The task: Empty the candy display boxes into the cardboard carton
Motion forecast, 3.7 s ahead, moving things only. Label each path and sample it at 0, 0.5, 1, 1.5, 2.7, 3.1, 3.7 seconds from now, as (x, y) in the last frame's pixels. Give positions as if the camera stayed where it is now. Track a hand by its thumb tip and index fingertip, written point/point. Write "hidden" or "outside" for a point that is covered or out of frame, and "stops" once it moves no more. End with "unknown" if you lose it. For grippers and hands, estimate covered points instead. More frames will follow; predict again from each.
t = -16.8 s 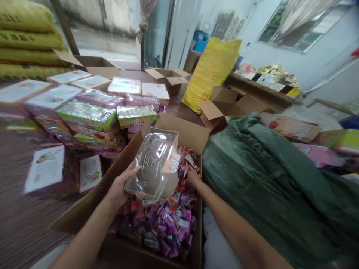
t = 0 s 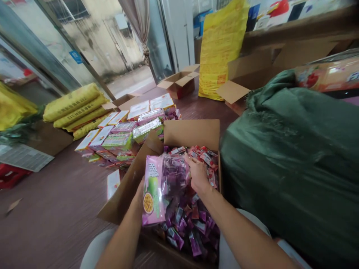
pink passion fruit candy display box: (164, 187) (152, 173) (154, 173) (133, 170) (150, 205) outside hidden
right hand: (182, 154)/(186, 164) (178, 156)/(176, 159) (181, 151)/(177, 157) (182, 153)/(183, 153) unknown

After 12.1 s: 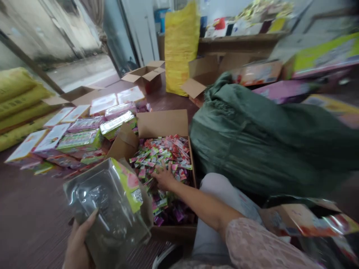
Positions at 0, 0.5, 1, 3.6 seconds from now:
green candy display box: (109, 209) (160, 180) outside hidden
right hand: (156, 186)/(150, 176) (167, 223)/(175, 166) (306, 230)/(308, 202) (128, 165)/(129, 169)

